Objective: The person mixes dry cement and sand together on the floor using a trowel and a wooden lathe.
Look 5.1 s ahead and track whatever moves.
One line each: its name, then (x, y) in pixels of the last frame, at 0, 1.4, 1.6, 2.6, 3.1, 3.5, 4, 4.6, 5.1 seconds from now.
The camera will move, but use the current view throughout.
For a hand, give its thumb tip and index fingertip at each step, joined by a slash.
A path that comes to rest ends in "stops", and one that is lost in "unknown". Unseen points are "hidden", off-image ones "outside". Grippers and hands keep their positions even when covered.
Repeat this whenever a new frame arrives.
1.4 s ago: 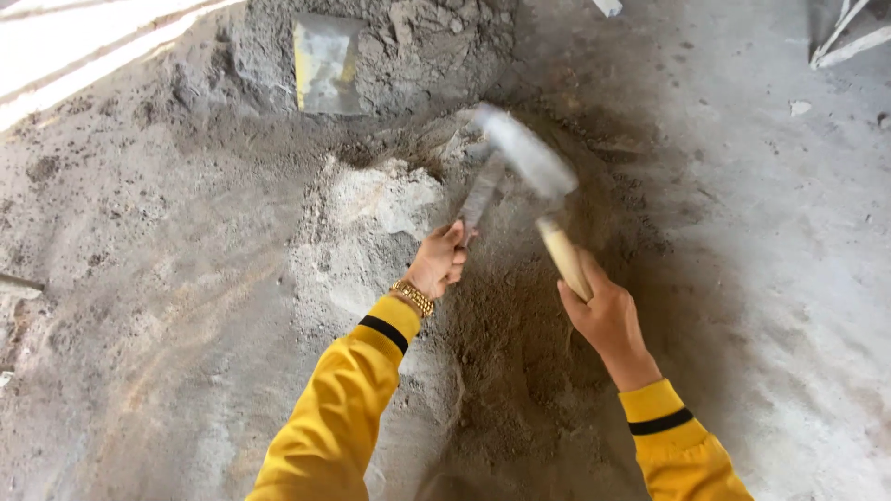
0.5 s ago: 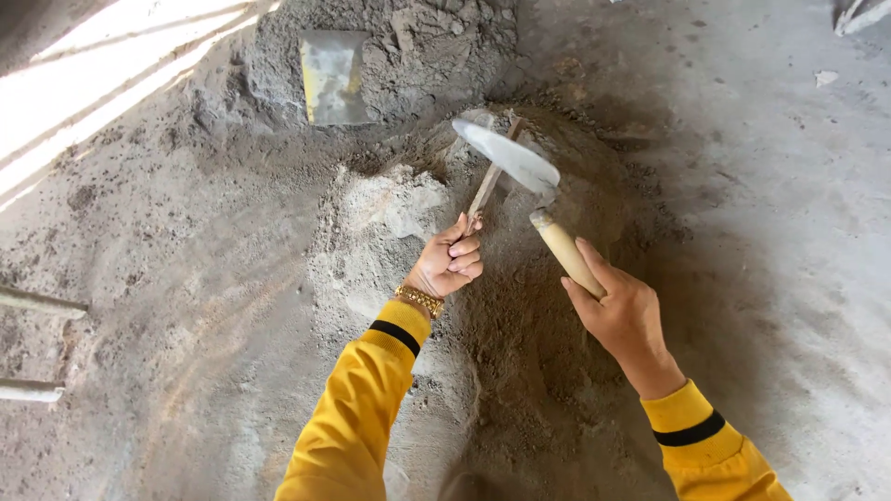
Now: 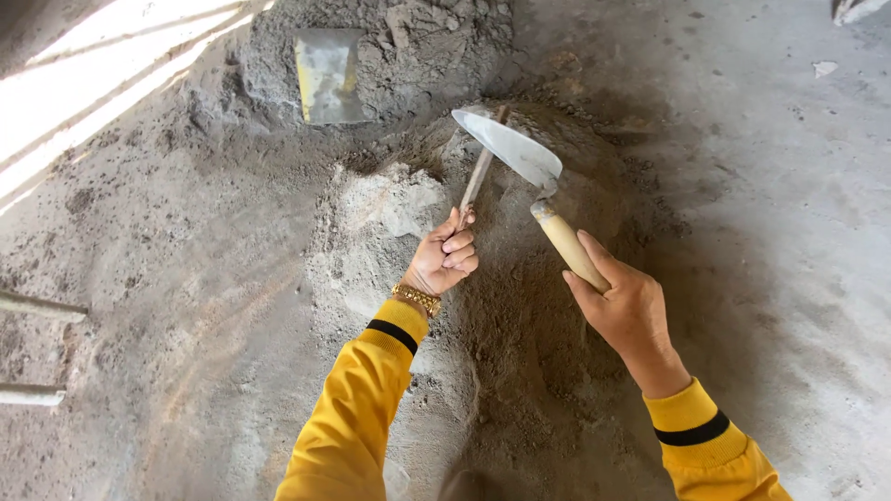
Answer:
pointed trowel with wooden handle: (535, 181) (596, 317) (599, 291) (599, 200) (545, 221) (568, 196) (540, 216) (550, 191) (540, 224)
thin wooden lath: (479, 175) (438, 194) (443, 190) (509, 215) (428, 216) (455, 226) (466, 220) (478, 214) (488, 230)
left hand: (451, 210)/(468, 220) (425, 220)/(431, 231) (430, 218)/(438, 232) (482, 245)/(480, 242) (441, 236)/(432, 246) (448, 229)/(426, 247) (467, 243)/(458, 242) (464, 230)/(455, 233) (475, 251)/(465, 254)
right hand: (567, 272)/(583, 228) (574, 357)/(579, 359) (571, 324)/(575, 331) (611, 272)/(629, 235) (568, 279)/(579, 244) (642, 218)/(612, 193) (555, 232)/(569, 227) (614, 205)/(582, 189) (575, 244)/(578, 239)

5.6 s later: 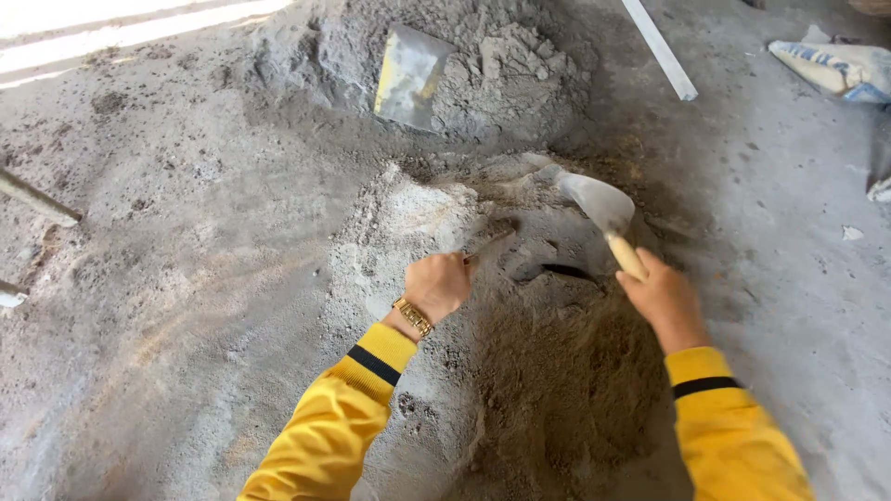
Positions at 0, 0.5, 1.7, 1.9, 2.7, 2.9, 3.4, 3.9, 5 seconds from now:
pointed trowel with wooden handle: (608, 220) (556, 233) (574, 233) (562, 248) (591, 239) (552, 221) (571, 227) (563, 229) (540, 263)
thin wooden lath: (489, 249) (464, 241) (510, 260) (515, 263) (518, 268) (471, 221) (516, 247) (461, 242) (452, 232)
left hand: (470, 269)/(454, 282) (447, 261)/(440, 271) (495, 296)/(485, 288) (489, 302)/(484, 290) (482, 302)/(479, 285) (455, 264)/(444, 261) (488, 289)/(480, 278) (448, 274)/(438, 265) (438, 263)/(426, 260)
right hand: (621, 284)/(637, 256) (571, 289)/(585, 258) (571, 287)/(594, 265) (578, 309)/(590, 276) (590, 289)/(599, 275) (557, 278)/(574, 254) (582, 268)/(582, 261) (568, 282)/(587, 263) (570, 319)/(568, 305)

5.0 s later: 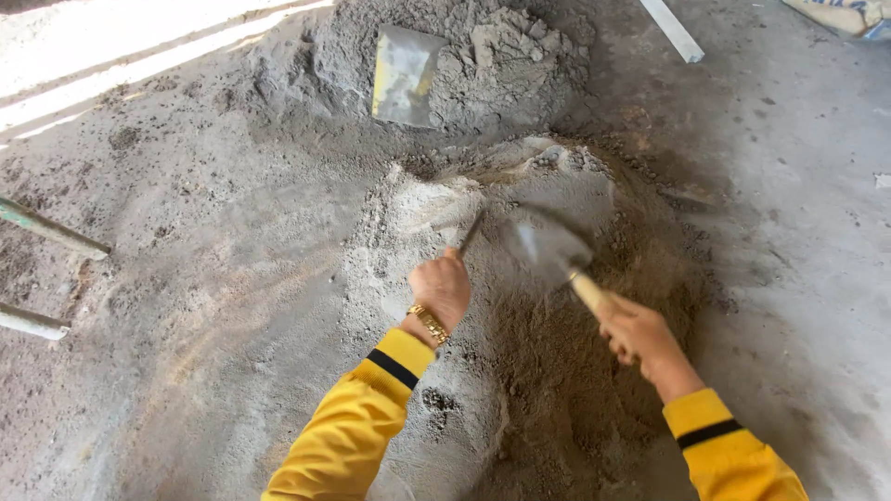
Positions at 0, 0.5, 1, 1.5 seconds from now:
pointed trowel with wooden handle: (564, 259) (643, 235) (628, 204) (605, 221)
thin wooden lath: (469, 234) (516, 251) (494, 232) (489, 242)
left hand: (458, 267)/(445, 264) (490, 279)/(484, 281) (484, 268)/(490, 272) (479, 268)/(475, 276)
right hand: (600, 316)/(596, 301) (639, 279)/(649, 267) (628, 258)/(647, 239) (605, 269)/(615, 252)

